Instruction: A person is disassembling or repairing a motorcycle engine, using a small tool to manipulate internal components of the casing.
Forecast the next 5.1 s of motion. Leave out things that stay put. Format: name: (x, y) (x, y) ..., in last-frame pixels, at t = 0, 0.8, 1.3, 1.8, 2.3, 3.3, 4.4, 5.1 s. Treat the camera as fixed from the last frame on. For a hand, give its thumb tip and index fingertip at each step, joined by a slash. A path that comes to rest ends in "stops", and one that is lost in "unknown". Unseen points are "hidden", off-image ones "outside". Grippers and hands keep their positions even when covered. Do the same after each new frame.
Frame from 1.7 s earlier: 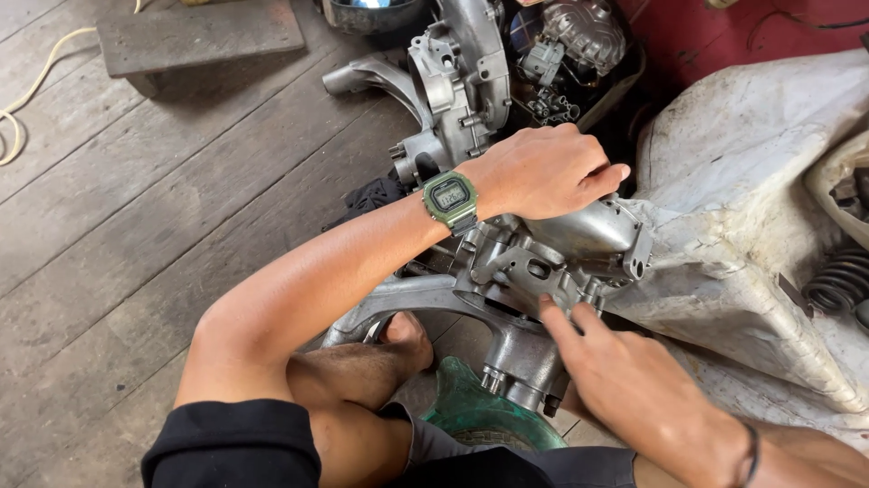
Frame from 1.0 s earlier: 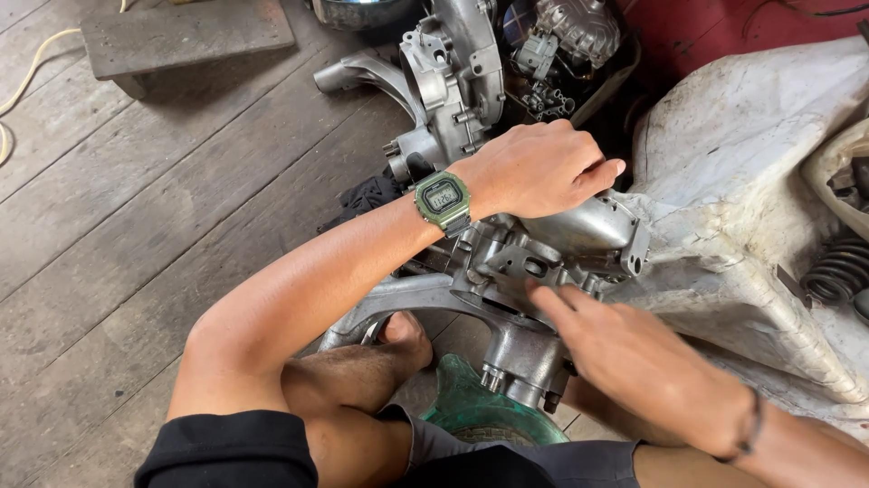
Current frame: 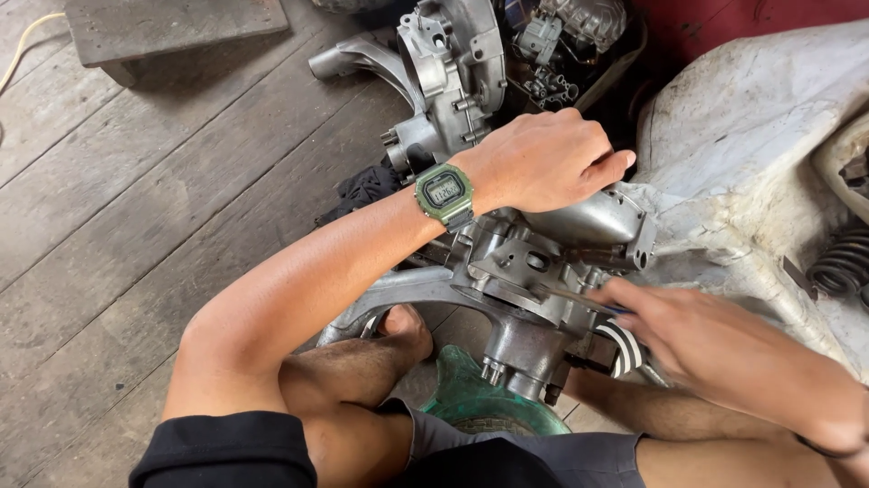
small blue-handled brush: (584, 301) (570, 292) (555, 292) (589, 300) (568, 298) (571, 295) (563, 289) (553, 289)
right hand: (617, 322)/(592, 309) (605, 319)/(584, 300) (608, 316)/(575, 304) (634, 332)/(593, 309) (603, 328)/(582, 310) (607, 318)/(582, 298) (605, 317)/(579, 304) (616, 313)/(572, 297)

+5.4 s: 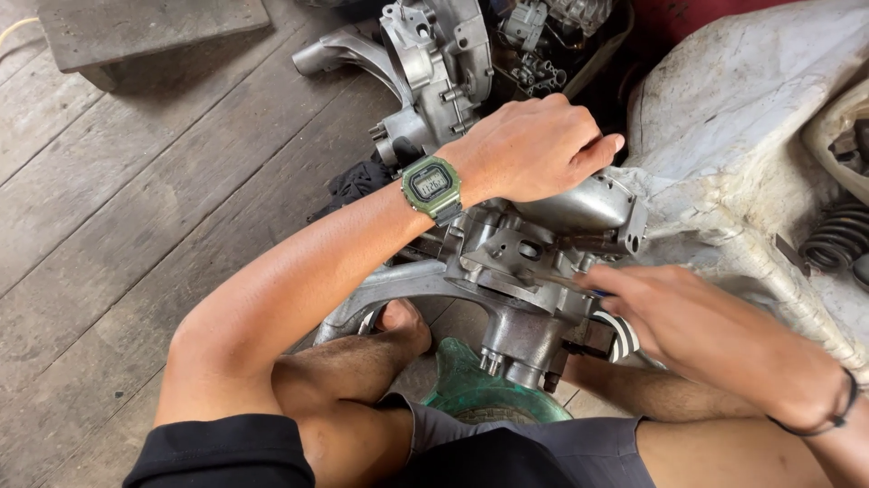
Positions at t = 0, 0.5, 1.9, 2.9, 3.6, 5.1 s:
small blue-handled brush: (568, 283) (535, 272) (555, 253) (546, 235) (550, 231) (558, 240)
left hand: (619, 139)/(555, 171) (618, 137)/(554, 170) (616, 137)/(555, 170) (613, 140)/(559, 166) (613, 138)/(557, 170) (532, 80)/(517, 126)
right hand: (610, 303)/(577, 291) (605, 298)/(552, 283) (609, 307)/(557, 259) (576, 258)/(532, 223) (583, 250)/(529, 222) (594, 239)/(549, 217)

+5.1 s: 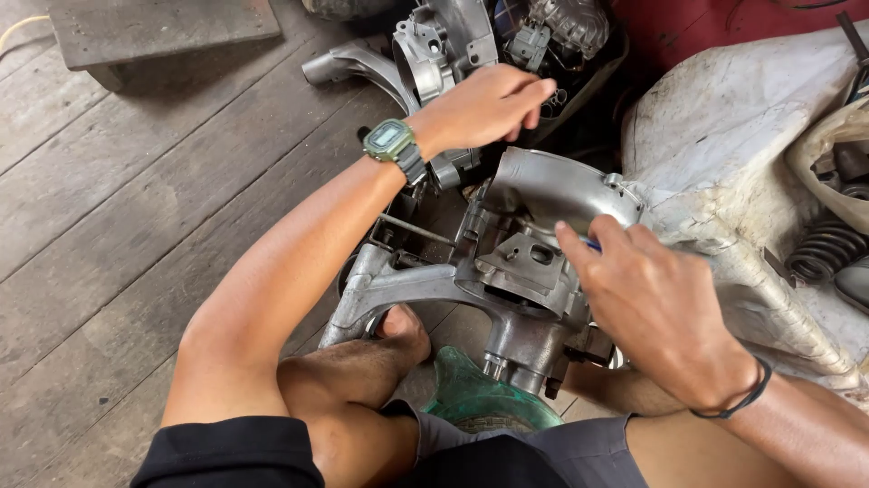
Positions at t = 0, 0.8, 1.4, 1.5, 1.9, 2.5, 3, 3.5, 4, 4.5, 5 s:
small blue-handled brush: (573, 237) (575, 231) (580, 236) (580, 237) (562, 242) (579, 246) (568, 280) (581, 270) (580, 251) (572, 253) (565, 249)
left hand: (549, 88)/(531, 132) (472, 192)/(452, 180) (465, 197)/(455, 184) (457, 195)/(456, 183) (462, 199)/(453, 186) (529, 87)/(521, 114) (615, 130)/(589, 154) (609, 157)/(575, 181) (608, 158)/(566, 184) (605, 159)/(540, 178) (596, 157)/(533, 169)
right hand: (608, 237)/(566, 216) (621, 246)/(564, 219) (621, 257)/(571, 223) (619, 262)/(571, 224) (596, 270)/(579, 230) (605, 268)/(611, 252) (596, 307)/(580, 267) (619, 299)/(592, 268) (615, 251)/(595, 247) (618, 266)/(607, 286) (605, 251)/(607, 280)

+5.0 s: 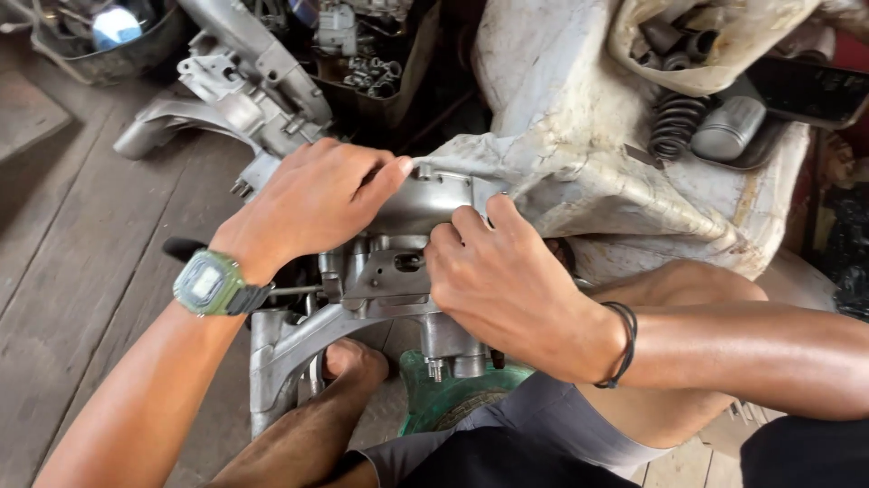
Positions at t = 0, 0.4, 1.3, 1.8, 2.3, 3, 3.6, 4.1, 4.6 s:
small blue-handled brush: (422, 260) (425, 257) hidden hidden hidden (443, 262) (675, 196) outside outside
black smartphone: (807, 92) (807, 92) (807, 92) (807, 92) (807, 92) (807, 92) (807, 92) (807, 92) (833, 80)
left hand: (408, 157)/(351, 197) (405, 159)/(351, 196) (406, 160)/(352, 197) (401, 163)/(350, 200) (404, 161)/(347, 200) (410, 162)/(366, 204) stops
right hand: (460, 246)/(474, 273) (445, 263)/(476, 271) (457, 269)/(478, 283) (446, 258)/(462, 284) (444, 271)/(450, 292) (455, 277)/(493, 271) (644, 208)/(639, 196) outside outside

